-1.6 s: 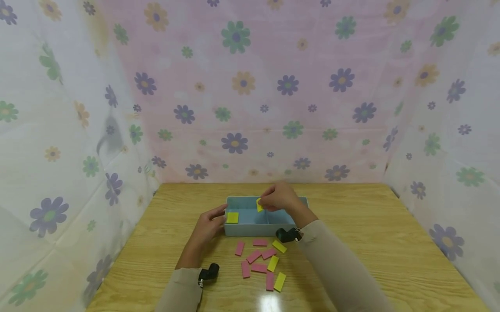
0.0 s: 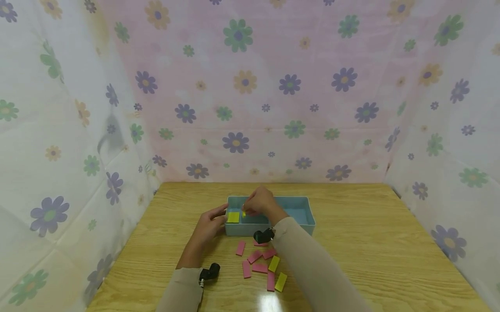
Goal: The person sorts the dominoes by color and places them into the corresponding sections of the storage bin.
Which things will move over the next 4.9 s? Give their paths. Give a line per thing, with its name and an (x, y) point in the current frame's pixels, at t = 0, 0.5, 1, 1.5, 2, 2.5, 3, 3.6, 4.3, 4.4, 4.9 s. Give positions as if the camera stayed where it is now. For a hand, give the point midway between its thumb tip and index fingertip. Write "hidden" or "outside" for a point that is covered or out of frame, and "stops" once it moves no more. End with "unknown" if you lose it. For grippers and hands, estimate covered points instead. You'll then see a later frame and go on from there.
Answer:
right hand: (248, 209) (248, 211) (249, 210) (247, 206) (243, 211) (242, 204) (242, 202) (244, 201) (253, 207) (258, 209) (276, 223)

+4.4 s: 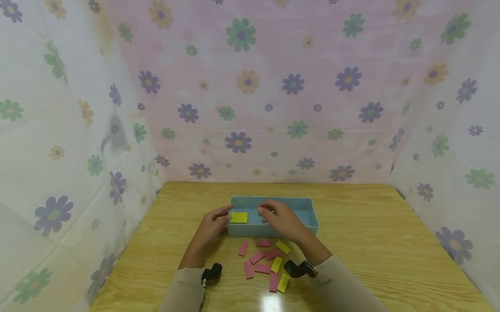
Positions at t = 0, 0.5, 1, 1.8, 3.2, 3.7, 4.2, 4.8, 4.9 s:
yellow domino: (283, 247) (283, 247) (283, 247) (282, 245) (285, 248) (285, 249) (285, 248) (281, 239) (280, 236)
right hand: (261, 209) (278, 224) (285, 239) (287, 246) (289, 252) (289, 252) (288, 248) (285, 237) (284, 235)

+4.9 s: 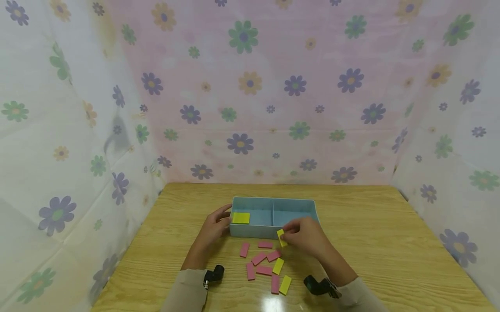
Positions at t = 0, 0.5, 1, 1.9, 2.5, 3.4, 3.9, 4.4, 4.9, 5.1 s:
yellow domino: (282, 237) (278, 226) (273, 220) (265, 203) (259, 201) (253, 213) (252, 216) (252, 219) stops
right hand: (286, 236) (282, 223) (278, 217) (269, 201) (264, 200) (259, 214) (260, 216) (260, 216) (259, 205) (255, 203)

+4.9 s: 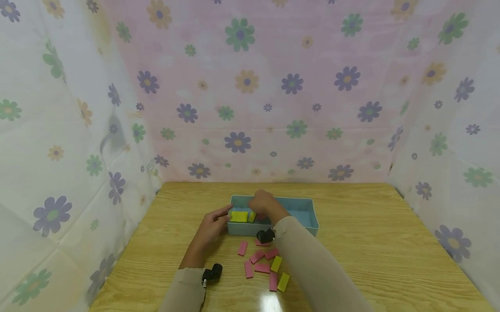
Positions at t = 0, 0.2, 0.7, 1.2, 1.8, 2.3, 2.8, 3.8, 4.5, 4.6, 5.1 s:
right hand: (257, 204) (252, 201) (249, 198) (248, 198) (250, 197) (259, 198) (273, 213) (288, 249) (285, 259) stops

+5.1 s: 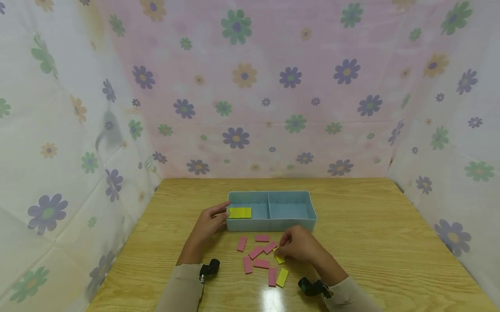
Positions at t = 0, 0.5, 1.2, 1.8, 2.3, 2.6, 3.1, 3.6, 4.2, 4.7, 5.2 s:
yellow domino: (278, 256) (280, 253) (280, 254) (279, 253) (280, 252) (278, 247) (274, 233) (268, 217) (263, 204) (259, 203) (258, 205)
right hand: (283, 253) (283, 255) (284, 256) (283, 255) (283, 250) (283, 245) (278, 231) (273, 214) (268, 203) (264, 202) (264, 205)

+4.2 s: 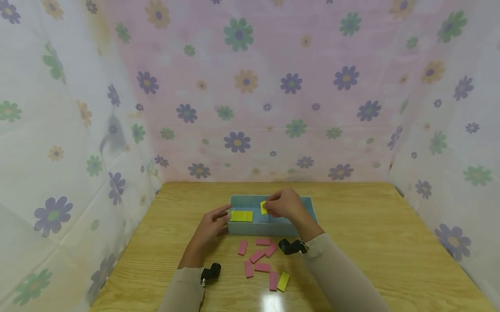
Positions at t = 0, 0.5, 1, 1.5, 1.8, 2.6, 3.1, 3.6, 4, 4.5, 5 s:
yellow domino: (264, 207) (260, 206) (259, 209) (257, 213) (258, 213) (257, 219) (257, 219) stops
right hand: (269, 206) (265, 205) (265, 208) (264, 211) (262, 211) (261, 206) (253, 198) (252, 196) (253, 195) (252, 201) (263, 223)

